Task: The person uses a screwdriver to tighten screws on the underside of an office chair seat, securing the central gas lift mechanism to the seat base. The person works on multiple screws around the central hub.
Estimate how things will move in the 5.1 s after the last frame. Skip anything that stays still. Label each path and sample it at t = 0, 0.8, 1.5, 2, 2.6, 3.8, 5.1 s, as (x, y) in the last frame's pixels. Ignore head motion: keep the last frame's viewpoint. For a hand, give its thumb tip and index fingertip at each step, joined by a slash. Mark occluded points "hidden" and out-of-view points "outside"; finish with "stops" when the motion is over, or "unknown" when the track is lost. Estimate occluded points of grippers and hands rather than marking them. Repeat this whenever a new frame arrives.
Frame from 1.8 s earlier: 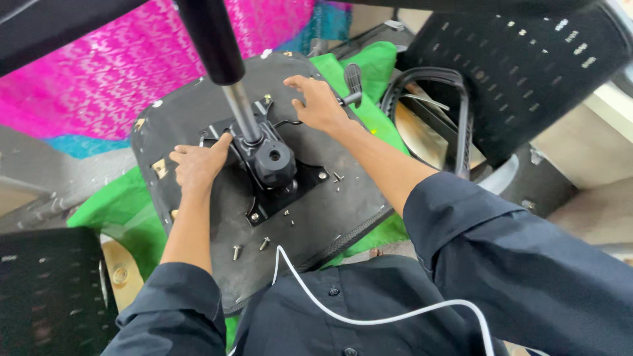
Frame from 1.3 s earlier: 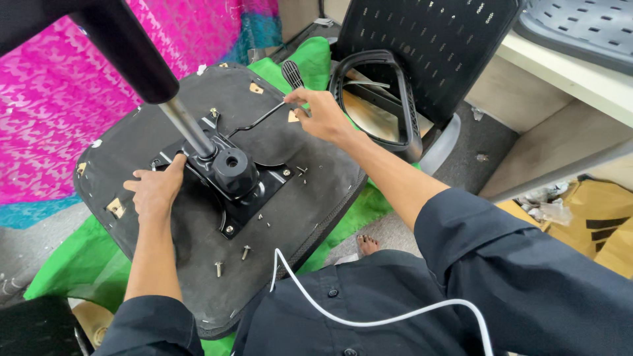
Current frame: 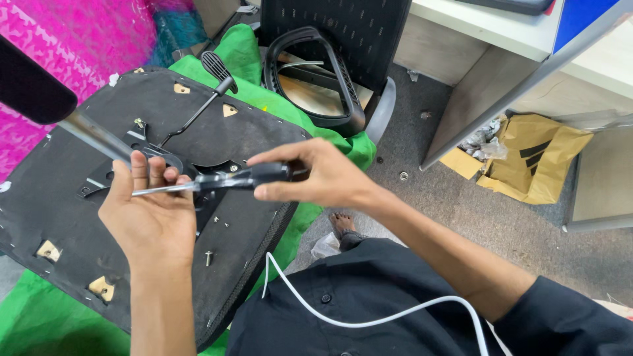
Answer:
black-handled screwdriver: (223, 181) (222, 110) (197, 121) (169, 126) (178, 119) (79, 258) (84, 233)
silver screw: (139, 124) (139, 124) (139, 124) (139, 124) (139, 124) (135, 129) (123, 136)
left hand: (114, 165)/(139, 162) (167, 156)/(160, 152) (153, 165)/(147, 157) (140, 176)/(138, 165) (140, 176)/(141, 166) (70, 221)/(77, 236) (90, 215)/(96, 227)
right hand: (265, 199)/(254, 168) (205, 92)/(219, 86) (173, 105)/(187, 92) (138, 101)/(154, 94) (151, 69)/(169, 82) (130, 131)/(120, 122) (115, 134)/(121, 119)

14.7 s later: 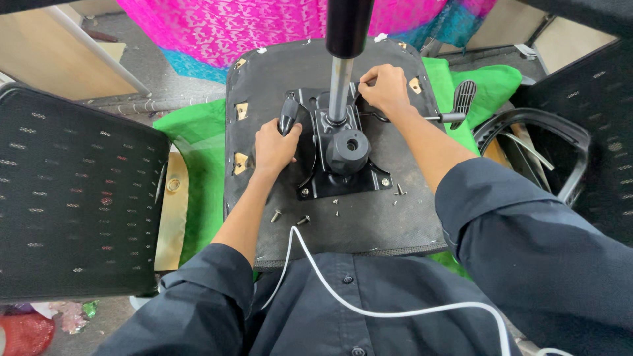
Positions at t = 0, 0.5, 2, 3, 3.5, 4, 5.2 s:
left hand: (299, 124)/(290, 132) (299, 123)/(291, 131) (298, 122)/(290, 131) (298, 124)/(290, 134) (298, 122)/(290, 132) (298, 122)/(290, 133) (282, 115)/(298, 112)
right hand: (361, 84)/(363, 80) (360, 82)/(368, 85) (361, 83)/(365, 81) (361, 82)/(364, 79) (361, 83)/(362, 80) (362, 79)/(367, 81) (373, 70)/(370, 78)

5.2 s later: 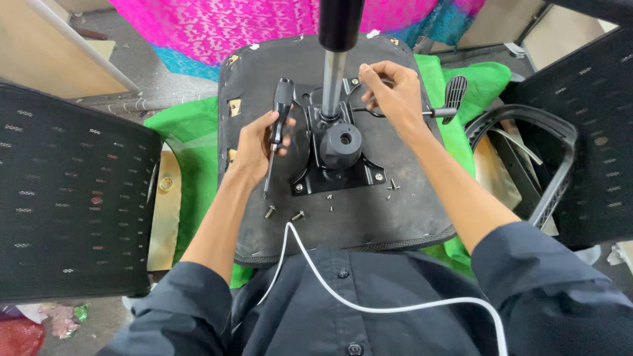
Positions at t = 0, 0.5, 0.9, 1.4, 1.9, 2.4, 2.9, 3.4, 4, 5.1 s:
black-handled screwdriver: (277, 133) (343, 109) (403, 49) (386, 38) (383, 41) (386, 40) (385, 40) (379, 37) stops
left hand: (274, 113)/(290, 110) (339, 111)/(329, 97) (297, 126)/(293, 123) (294, 138)/(291, 136) stops
right hand: (364, 68)/(362, 76) (360, 94)/(352, 79) (431, 8)/(424, 16) (398, 13)/(407, 8) (392, 14)/(399, 11) (398, 16)/(406, 15) (394, 15)/(403, 11) (378, 11)/(395, 15) (370, 24)/(379, 20) (368, 36)/(375, 32)

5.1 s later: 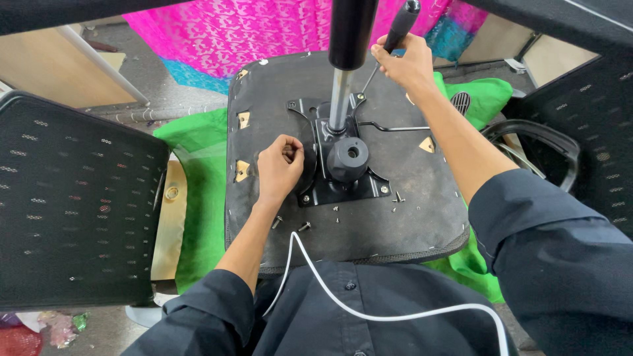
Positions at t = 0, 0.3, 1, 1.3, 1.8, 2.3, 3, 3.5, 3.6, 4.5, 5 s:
black-handled screwdriver: (386, 50) (382, 48) (387, 49) (383, 45) (378, 45) stops
right hand: (373, 51)/(379, 47) (374, 54)/(381, 50) (374, 55)/(384, 47) (374, 53)/(380, 41) (369, 54)/(374, 42) (367, 51)/(372, 41) (368, 54)/(375, 44) (369, 55)/(370, 46) (367, 56)/(370, 48) stops

